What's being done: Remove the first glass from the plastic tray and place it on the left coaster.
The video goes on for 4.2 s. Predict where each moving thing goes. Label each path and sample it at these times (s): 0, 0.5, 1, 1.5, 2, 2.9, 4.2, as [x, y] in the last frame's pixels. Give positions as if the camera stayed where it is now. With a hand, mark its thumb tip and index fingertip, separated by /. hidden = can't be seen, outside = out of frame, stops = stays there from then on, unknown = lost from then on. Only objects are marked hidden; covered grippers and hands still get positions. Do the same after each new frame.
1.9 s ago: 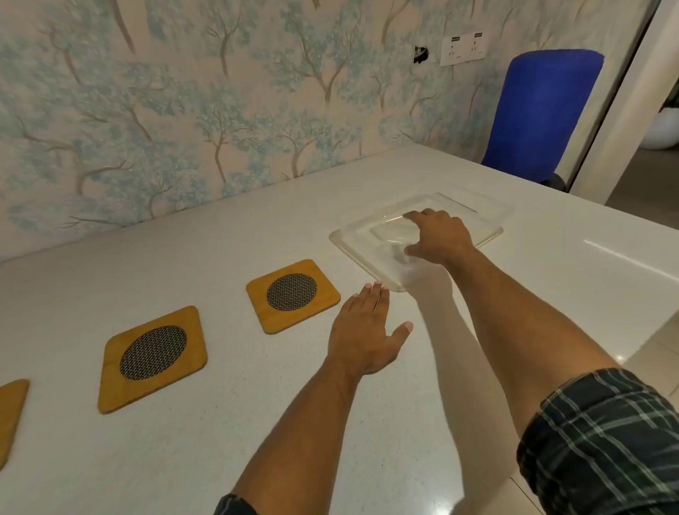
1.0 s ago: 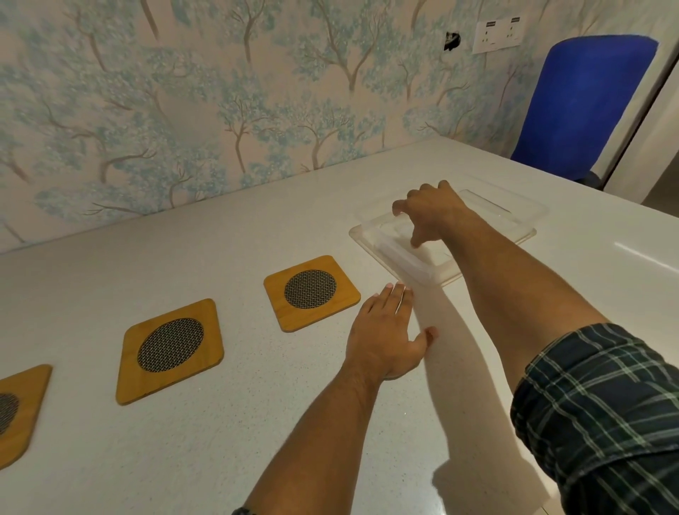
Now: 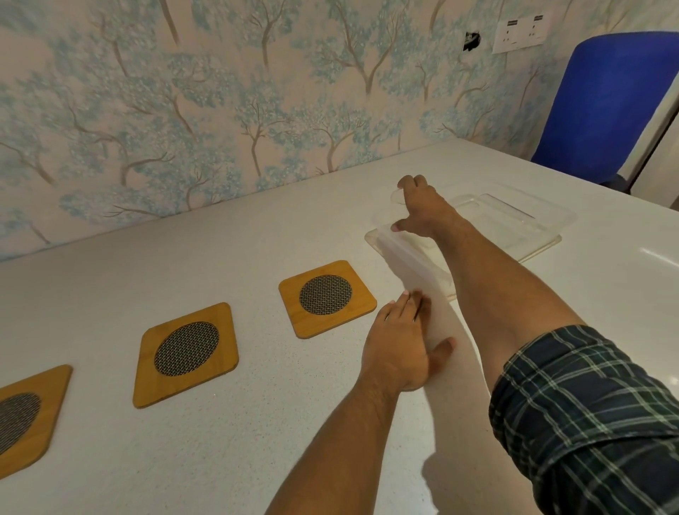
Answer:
clear drinking glass: hidden [439, 229] [443, 222] [449, 207] [444, 201] [450, 200] [450, 200]
clear drinking glass: [505, 214] [505, 214] [505, 214] [505, 214] [505, 214] [516, 207] [485, 198]
right hand: [393, 231]/[403, 189] [445, 197]/[445, 172] [456, 230]/[430, 206] [437, 219]/[453, 186] [434, 206]/[448, 176] [515, 224]/[539, 206] [483, 193]/[496, 173]

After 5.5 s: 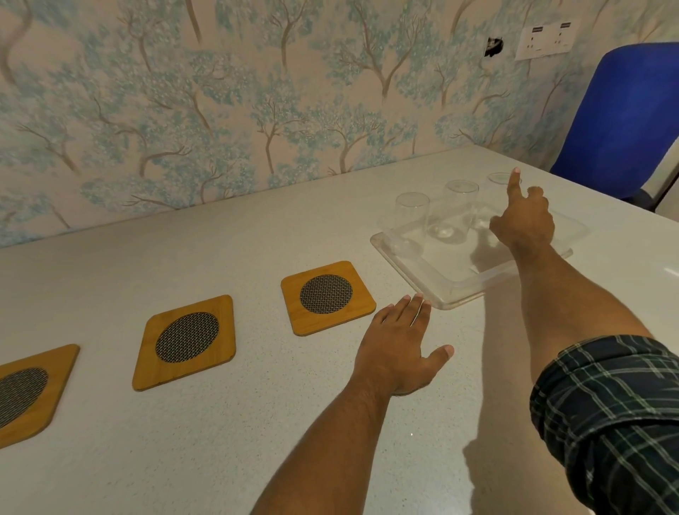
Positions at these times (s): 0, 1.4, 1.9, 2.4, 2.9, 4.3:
clear drinking glass: [410, 217] [415, 219] [420, 217] [383, 210] [262, 246] outside
left hand: [446, 343]/[424, 299] [443, 344]/[423, 298] [443, 344]/[418, 299] [405, 356]/[379, 310] [246, 391]/[217, 345] outside
right hand: [492, 219]/[518, 174] [400, 220]/[434, 196] [407, 219]/[441, 196] [364, 212]/[399, 178] [229, 253]/[267, 211] outside

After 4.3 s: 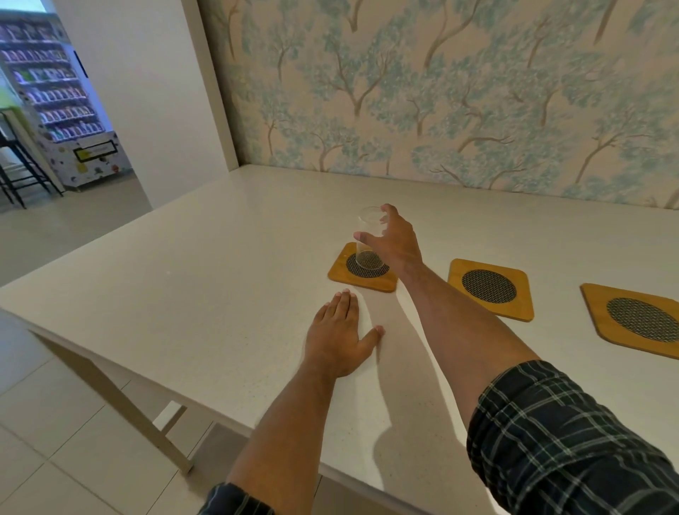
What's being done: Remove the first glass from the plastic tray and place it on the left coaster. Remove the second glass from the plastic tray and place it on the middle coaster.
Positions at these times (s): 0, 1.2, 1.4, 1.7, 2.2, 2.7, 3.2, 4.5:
left hand: [381, 325]/[350, 291] [417, 323]/[405, 294] [469, 327]/[454, 295] [534, 341]/[518, 302] [661, 390]/[640, 335] outside outside outside
right hand: [353, 232]/[382, 207] [431, 251]/[451, 228] [468, 261]/[484, 238] [520, 269]/[539, 247] [652, 290]/[676, 269] outside outside outside

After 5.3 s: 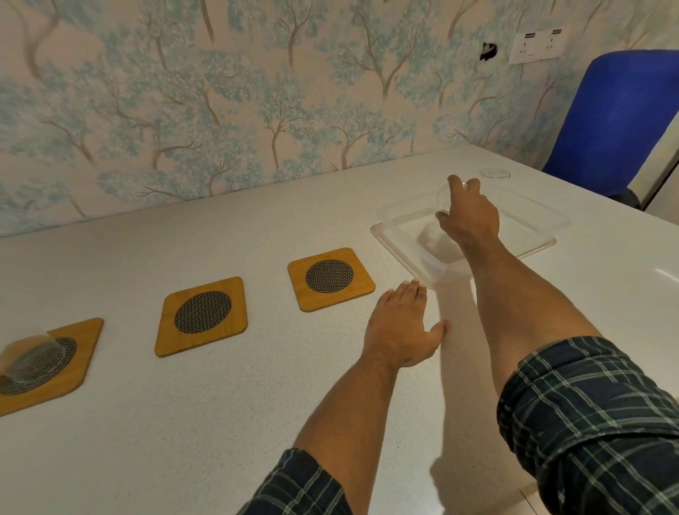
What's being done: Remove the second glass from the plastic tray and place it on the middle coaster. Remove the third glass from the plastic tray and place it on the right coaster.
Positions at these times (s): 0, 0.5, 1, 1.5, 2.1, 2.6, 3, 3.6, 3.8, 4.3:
clear drinking glass: [449, 208] [393, 193] [250, 255] [187, 285] stops
left hand: [444, 318]/[420, 282] [388, 331]/[370, 296] [278, 366]/[256, 329] [232, 391]/[199, 353] [234, 390]/[202, 352] [236, 370]/[214, 356] [319, 344]/[307, 325] [448, 326]/[428, 288] [450, 315]/[425, 277] [451, 321]/[418, 280]
right hand: [442, 214]/[456, 183] [373, 188]/[401, 154] [222, 253]/[246, 219] [150, 285]/[176, 248] [158, 287]/[181, 248] [236, 252]/[254, 239] [345, 240]/[354, 224] [456, 228]/[469, 210] [473, 216]/[494, 191] [476, 207]/[494, 168]

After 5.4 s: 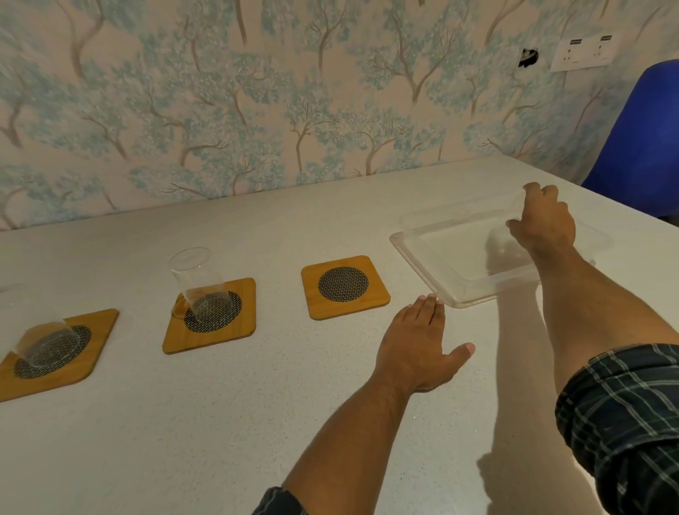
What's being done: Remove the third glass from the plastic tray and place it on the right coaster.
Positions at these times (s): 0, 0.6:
clear drinking glass: [524, 214] [399, 223]
left hand: [468, 341]/[436, 298] [414, 362]/[393, 316]
right hand: [511, 224]/[532, 193] [377, 215]/[399, 193]

